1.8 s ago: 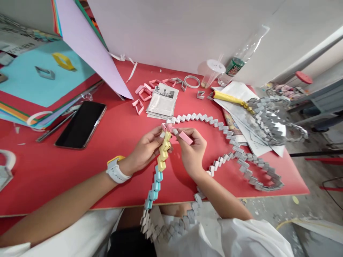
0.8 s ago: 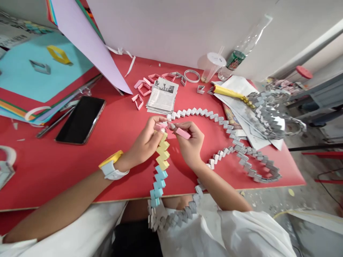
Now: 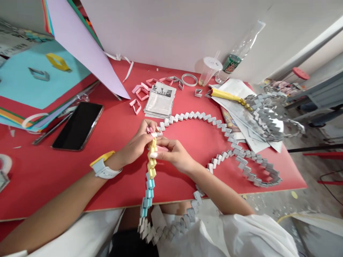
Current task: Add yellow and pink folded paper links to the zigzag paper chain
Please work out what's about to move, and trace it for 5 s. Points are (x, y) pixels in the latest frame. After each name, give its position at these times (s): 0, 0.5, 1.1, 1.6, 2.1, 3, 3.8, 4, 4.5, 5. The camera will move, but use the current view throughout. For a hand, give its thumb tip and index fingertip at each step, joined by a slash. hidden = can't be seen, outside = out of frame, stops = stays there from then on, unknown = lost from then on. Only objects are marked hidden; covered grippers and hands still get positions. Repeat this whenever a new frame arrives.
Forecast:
zigzag paper chain: (151, 177) (154, 173) (152, 177) (156, 170) (159, 168) (165, 170) (165, 168) (166, 169) (164, 176) (164, 171)
pink folded paper link: (152, 133) (153, 132) (151, 134) (160, 128) (165, 129) (167, 134) (164, 131) (165, 132) (169, 136) (164, 131)
left hand: (153, 133)/(152, 131) (153, 134)/(158, 128) (152, 130)/(154, 130) (160, 136)/(161, 128) (162, 134)/(163, 124) (168, 142)/(169, 128) (165, 140)/(166, 126) (166, 140)/(167, 128) (167, 142)/(163, 131) (165, 138)/(158, 131)
right hand: (150, 154)/(149, 149) (150, 152)/(153, 149) (147, 157)/(149, 151) (158, 147)/(158, 143) (173, 131)/(175, 129) (170, 134)/(179, 130) (173, 137)/(173, 126) (174, 141)/(171, 135) (171, 147)/(176, 143) (172, 135)/(168, 135)

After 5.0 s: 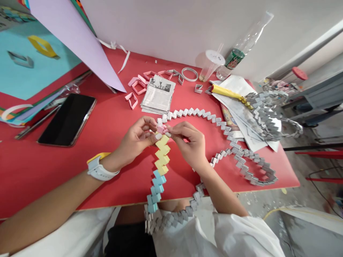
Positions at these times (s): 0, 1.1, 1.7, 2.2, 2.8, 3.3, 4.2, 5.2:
zigzag paper chain: (161, 171) (159, 170) (155, 173) (153, 172) (154, 172) (152, 172) (151, 172) (155, 170)
pink folded paper link: (161, 128) (163, 129) (161, 133) (164, 133) (162, 134) (162, 133) (164, 138) (166, 133)
left hand: (162, 136)/(155, 129) (161, 135)/(162, 126) (159, 140)/(162, 128) (160, 140)/(165, 125) (160, 140)/(164, 124) (159, 137)/(163, 125) (159, 141)/(166, 122) (162, 142)/(166, 127)
right hand: (170, 134)/(165, 134) (170, 135)/(164, 133) (167, 137)/(160, 137) (166, 138)/(165, 133) (168, 138)/(168, 141) (169, 138)/(163, 142) (172, 141)/(173, 138) (168, 135)/(182, 131)

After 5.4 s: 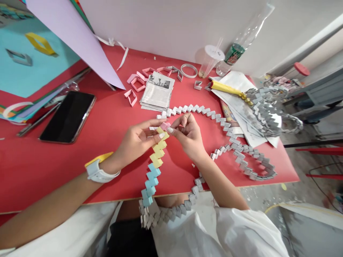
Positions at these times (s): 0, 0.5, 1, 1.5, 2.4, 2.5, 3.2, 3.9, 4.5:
zigzag paper chain: (155, 165) (154, 167) (158, 166) (158, 164) (160, 168) (161, 169) (157, 165) stops
left hand: (164, 136)/(165, 120) (162, 131)/(162, 122) (164, 137)/(168, 123) (162, 131)/(158, 128) (162, 136)/(166, 123) (162, 135)/(165, 122) (144, 121)/(144, 105) (95, 109)/(61, 83) (114, 99)/(105, 96)
right hand: (169, 129)/(185, 126) (170, 134)/(178, 134) (170, 130)/(180, 130) (168, 126)/(171, 131) (169, 129)/(169, 133) (168, 129)/(169, 133) (165, 128)/(165, 131) stops

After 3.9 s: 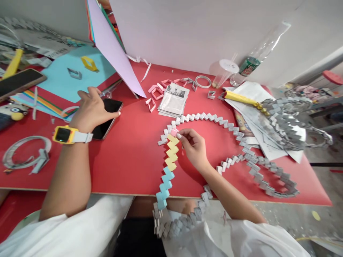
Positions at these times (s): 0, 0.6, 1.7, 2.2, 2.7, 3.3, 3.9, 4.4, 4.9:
zigzag paper chain: (170, 168) (171, 166) (171, 165) (169, 169) (164, 174) (154, 175) (166, 165) (179, 158) (178, 164)
pink folded paper link: (174, 132) (176, 132) (177, 129) (175, 132) (176, 137) (173, 143) (168, 124) (184, 121) (184, 127)
pink folded paper link: (151, 104) (151, 104) (151, 104) (151, 104) (151, 104) (151, 104) (151, 104) (153, 106) (165, 127)
left hand: (123, 114)/(102, 93) (140, 106)/(133, 103) (177, 137)/(172, 126) (176, 139)/(175, 140) (177, 144)/(176, 145) (176, 135)/(173, 140) (171, 120)/(170, 120) (151, 109)/(150, 109) (168, 122)/(165, 131)
right hand: (179, 134)/(178, 137) (180, 133)/(181, 136) (182, 134)/(183, 129) (183, 138)/(187, 133) (180, 141)/(175, 138) (178, 146)/(172, 145) (164, 143)/(162, 140) (188, 118)/(179, 125) (185, 126)/(184, 126)

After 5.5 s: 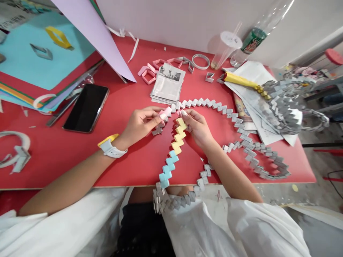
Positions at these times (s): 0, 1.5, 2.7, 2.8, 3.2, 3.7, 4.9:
zigzag paper chain: (175, 151) (172, 156) (175, 156) (175, 156) (173, 153) (170, 157) (169, 155)
pink folded paper link: (181, 114) (175, 116) stops
pink folded paper link: (163, 116) (151, 121) (161, 132) (160, 131) (163, 122) (165, 120) (168, 119)
left hand: (167, 118)/(164, 124) (164, 118)/(162, 115) (166, 130)/(173, 125) (167, 130)/(173, 124) (163, 120)/(169, 120) (167, 124)/(169, 116) (168, 125)/(166, 127)
right hand: (182, 113)/(183, 117) (179, 118)/(178, 117) (180, 119)/(178, 113) (180, 119)/(178, 113) (181, 117)/(178, 107) (177, 121)/(174, 110) (177, 121)/(172, 109)

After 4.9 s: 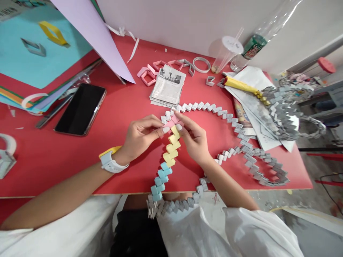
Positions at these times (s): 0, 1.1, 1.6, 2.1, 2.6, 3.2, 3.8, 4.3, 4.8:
zigzag paper chain: (168, 163) (169, 152) (169, 152) (169, 154) (168, 155) (170, 157) (170, 152) stops
pink folded paper link: (168, 125) (168, 122) (167, 121) (167, 122) (166, 123) (169, 121) (175, 119) stops
left hand: (168, 130)/(166, 133) (173, 116)/(167, 119) (171, 116)/(167, 119) (172, 117)/(167, 120) stops
right hand: (178, 127)/(173, 113) outside outside unknown

